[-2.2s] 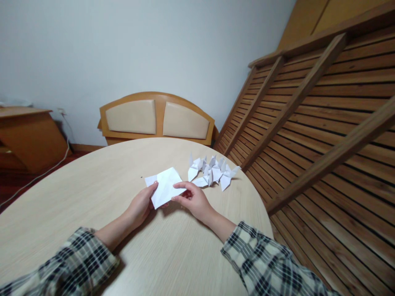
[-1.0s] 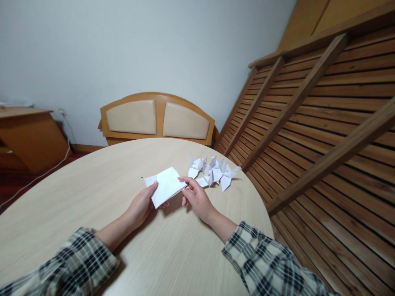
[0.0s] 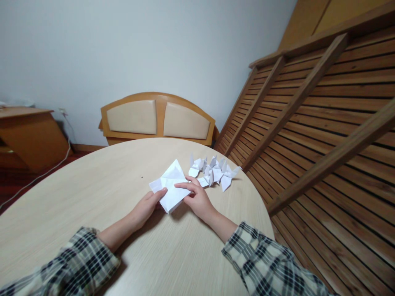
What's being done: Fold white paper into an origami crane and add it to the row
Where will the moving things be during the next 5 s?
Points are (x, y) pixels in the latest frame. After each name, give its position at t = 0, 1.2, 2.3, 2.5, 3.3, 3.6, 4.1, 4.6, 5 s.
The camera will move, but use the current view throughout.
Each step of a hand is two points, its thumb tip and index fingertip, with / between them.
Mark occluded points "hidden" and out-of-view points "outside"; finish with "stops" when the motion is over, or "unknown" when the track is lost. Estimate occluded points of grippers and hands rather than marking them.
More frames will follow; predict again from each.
white folded origami paper: (172, 187) (175, 195) (170, 197) (171, 196) (176, 194) (177, 195) (176, 196) (171, 198) (169, 198)
left hand: (169, 189)/(172, 194) (165, 186)/(168, 179) (166, 189)/(169, 188) (167, 187)/(169, 189) (160, 182)/(173, 189) (163, 185)/(174, 190) (171, 190)/(175, 191) (168, 187)/(170, 195) (169, 187)/(170, 195)
right hand: (184, 199)/(175, 186) (179, 189)/(178, 189) (181, 192)/(175, 191) (181, 187)/(177, 192) (187, 182)/(183, 190) (186, 182)/(183, 190) (182, 185)/(182, 194) (190, 181)/(179, 197) (181, 187)/(176, 197)

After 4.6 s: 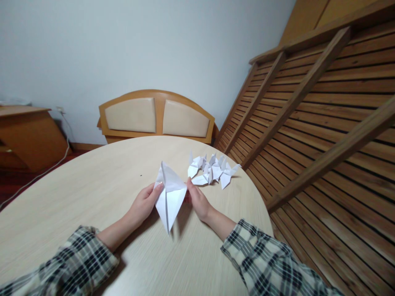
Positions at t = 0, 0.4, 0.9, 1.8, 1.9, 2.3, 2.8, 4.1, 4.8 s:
white folded origami paper: (169, 196) (167, 196) (167, 198) (167, 201) (167, 202) (168, 204) (169, 213) (170, 217) (164, 194)
left hand: (165, 184)/(168, 193) (166, 185)/(167, 193) (166, 185)/(168, 194) (172, 193)/(171, 188) (171, 193)/(170, 185) (172, 194)/(168, 177) (175, 206)/(174, 180) (177, 210)/(179, 208) (166, 185)/(168, 185)
right hand: (188, 178)/(177, 194) (179, 184)/(174, 195) (173, 189)/(172, 192) (171, 196)/(176, 189) (171, 196)/(176, 187) (172, 195)/(176, 177) (172, 197)/(176, 177) (184, 178)/(182, 173) (167, 201)/(168, 202)

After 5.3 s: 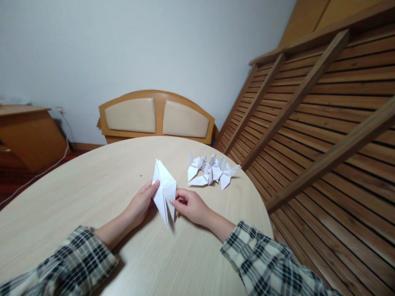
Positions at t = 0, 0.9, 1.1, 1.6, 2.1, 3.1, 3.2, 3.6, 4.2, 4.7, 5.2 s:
white folded origami paper: (164, 190) (161, 181) (160, 180) (162, 179) (167, 189) (168, 177) (166, 178) (164, 182) (164, 183) stops
left hand: (164, 183)/(165, 185) (156, 181)/(159, 182) (158, 178)/(159, 181) (160, 175)/(159, 181) (166, 178)/(163, 187) (176, 200)/(178, 190) (173, 194)/(175, 191) (160, 180)/(166, 184) (163, 179)/(165, 181) (166, 181)/(169, 185) (166, 181)/(170, 185)
right hand: (170, 203)/(173, 205) (172, 196)/(171, 188) (172, 195)/(173, 190) (172, 192)/(174, 194) (178, 181)/(178, 193) (175, 182)/(174, 186) (172, 186)/(171, 191) (169, 191)/(169, 199) (170, 199)/(167, 193) (170, 202)/(169, 197) (171, 197)/(171, 196)

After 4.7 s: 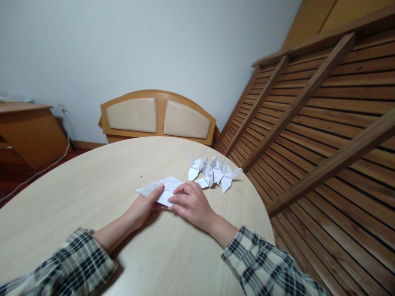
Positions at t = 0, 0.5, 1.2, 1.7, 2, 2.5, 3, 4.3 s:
white folded origami paper: (167, 190) (167, 189) (168, 189) (167, 189) (169, 194) (171, 198) (169, 198) (166, 195)
left hand: (167, 186)/(170, 189) (166, 185)/(170, 189) (173, 195)/(174, 192) (170, 193)/(169, 188) (172, 196)/(170, 191) (174, 201)/(175, 193) (173, 196)/(174, 190) (169, 190)/(172, 187)
right hand: (170, 207)/(169, 202) (171, 202)/(172, 201) (175, 194)/(179, 196) (175, 195)/(181, 196) (180, 190)/(181, 188) (179, 191)/(178, 186) (179, 192)/(177, 187) (171, 205)/(166, 192)

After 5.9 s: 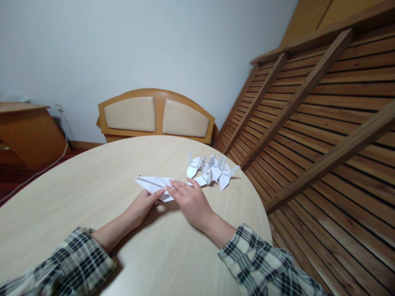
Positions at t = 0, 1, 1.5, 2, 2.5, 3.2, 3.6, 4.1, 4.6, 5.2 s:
left hand: (167, 188)/(170, 185) (171, 191)/(172, 192) (167, 187)/(169, 190) (162, 180)/(167, 185) stops
right hand: (175, 196)/(165, 188) (170, 194)/(166, 193) (169, 198)/(165, 199) (174, 189)/(175, 195) (176, 190)/(177, 185) (166, 205)/(162, 193) (166, 204)/(163, 193) (170, 198)/(167, 196) (173, 193)/(174, 195) (175, 190)/(174, 195)

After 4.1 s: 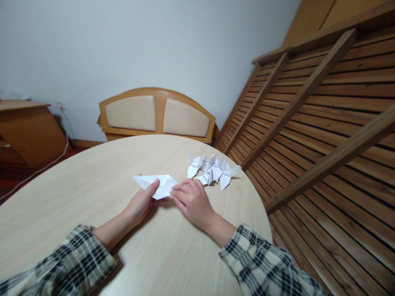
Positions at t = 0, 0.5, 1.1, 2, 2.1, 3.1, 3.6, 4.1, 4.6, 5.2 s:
white folded origami paper: (162, 187) (161, 185) (161, 186) (163, 184) (164, 184) (166, 188) (169, 191) (168, 192) stops
left hand: (163, 181)/(167, 182) (161, 181)/(166, 182) (161, 181)/(166, 181) (164, 180)/(170, 183) (165, 181)/(171, 184) (170, 188)/(172, 191) (171, 189)/(173, 192) (171, 191)/(173, 195) (172, 191)/(172, 193) (172, 192)/(169, 198)
right hand: (171, 198)/(169, 196) (174, 193)/(176, 195) (176, 190)/(176, 195) (172, 195)/(174, 196) (173, 194)/(174, 196) (169, 196)/(179, 195) (172, 196)/(177, 180) (175, 191)/(176, 182) stops

